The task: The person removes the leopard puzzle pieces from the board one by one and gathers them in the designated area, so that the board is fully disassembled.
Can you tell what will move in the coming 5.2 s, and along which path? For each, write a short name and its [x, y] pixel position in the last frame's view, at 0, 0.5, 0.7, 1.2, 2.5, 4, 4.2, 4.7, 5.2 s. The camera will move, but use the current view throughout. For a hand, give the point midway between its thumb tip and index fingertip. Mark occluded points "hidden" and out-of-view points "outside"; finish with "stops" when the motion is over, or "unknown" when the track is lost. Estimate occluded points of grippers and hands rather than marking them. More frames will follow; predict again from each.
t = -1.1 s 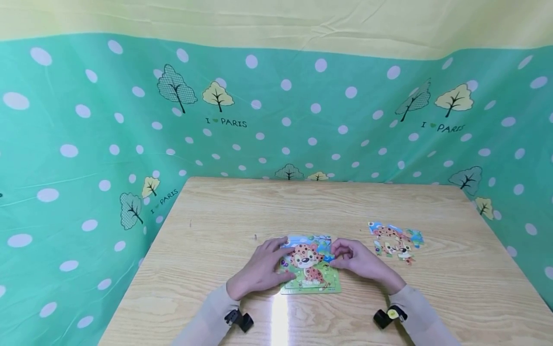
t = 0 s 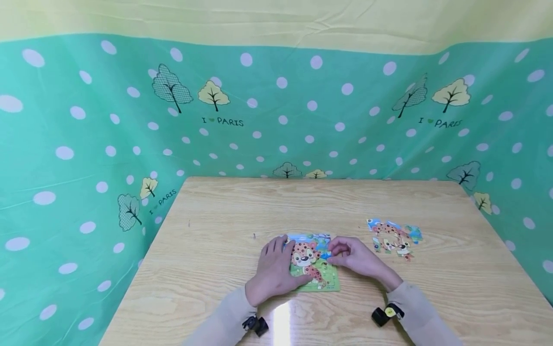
blue and green puzzle piece: [325, 256] [323, 254] [325, 252] [342, 246] [382, 242] [426, 248] [426, 251] stops
right hand: [326, 259] [328, 251] [330, 248] [347, 242] [387, 233] [433, 241] [436, 243] stops

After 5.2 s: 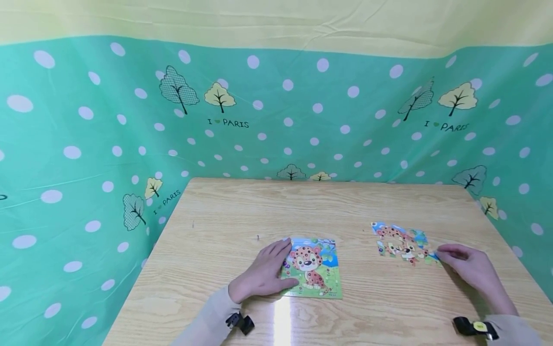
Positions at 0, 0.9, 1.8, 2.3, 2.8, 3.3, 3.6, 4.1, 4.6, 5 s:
right hand: [441, 250] [437, 248] [405, 243] [380, 243] [361, 247] [341, 253] [329, 257] [305, 269] [292, 276] [290, 272]

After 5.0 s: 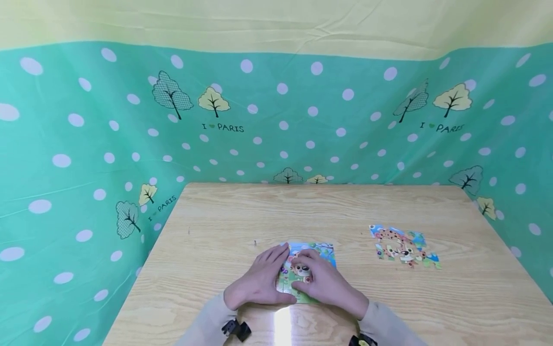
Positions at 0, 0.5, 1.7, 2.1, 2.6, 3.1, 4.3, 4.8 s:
green corner puzzle piece: [287, 286] [287, 286] [289, 284] [289, 282] [289, 282] [294, 281] [329, 278] [338, 275]
right hand: [287, 277] [282, 284] [282, 285] [284, 284] [288, 279] [292, 275] [325, 270] [337, 267]

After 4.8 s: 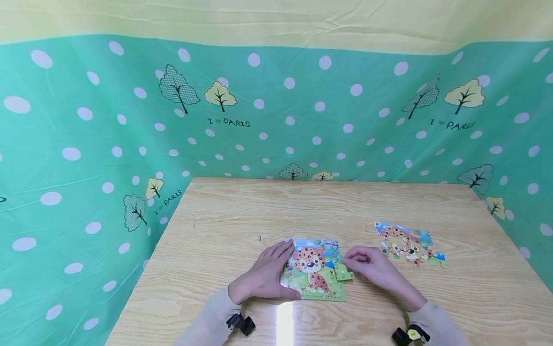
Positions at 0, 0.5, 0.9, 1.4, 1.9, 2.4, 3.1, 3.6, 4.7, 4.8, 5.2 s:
green corner puzzle piece: [343, 272] [353, 271] [358, 267] [371, 269] [386, 269] [392, 273] [392, 273] [392, 272] hidden hidden [394, 270]
right hand: [342, 264] [351, 262] [359, 264] [372, 265] [387, 265] [394, 268] [394, 271] [394, 268] [360, 262] [354, 262] [338, 265]

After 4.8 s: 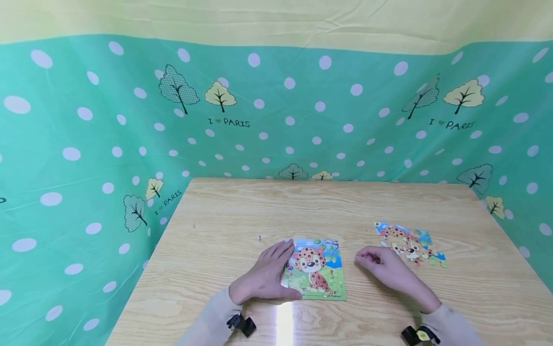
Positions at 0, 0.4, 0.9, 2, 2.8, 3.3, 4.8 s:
right hand: [354, 262] [338, 265] [315, 271] [304, 275] [306, 290] [308, 293] [310, 288]

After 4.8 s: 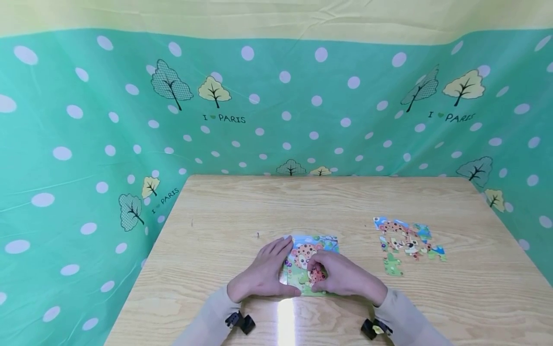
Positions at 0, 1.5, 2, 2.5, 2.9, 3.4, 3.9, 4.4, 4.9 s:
leopard paws and grass puzzle piece: [313, 279] [316, 281] [327, 272] [343, 262] [363, 259] [380, 258] [407, 255] [415, 269] [413, 268]
right hand: [308, 285] [313, 280] [324, 269] [344, 256] [364, 253] [382, 251] [412, 251] [420, 265] [417, 266]

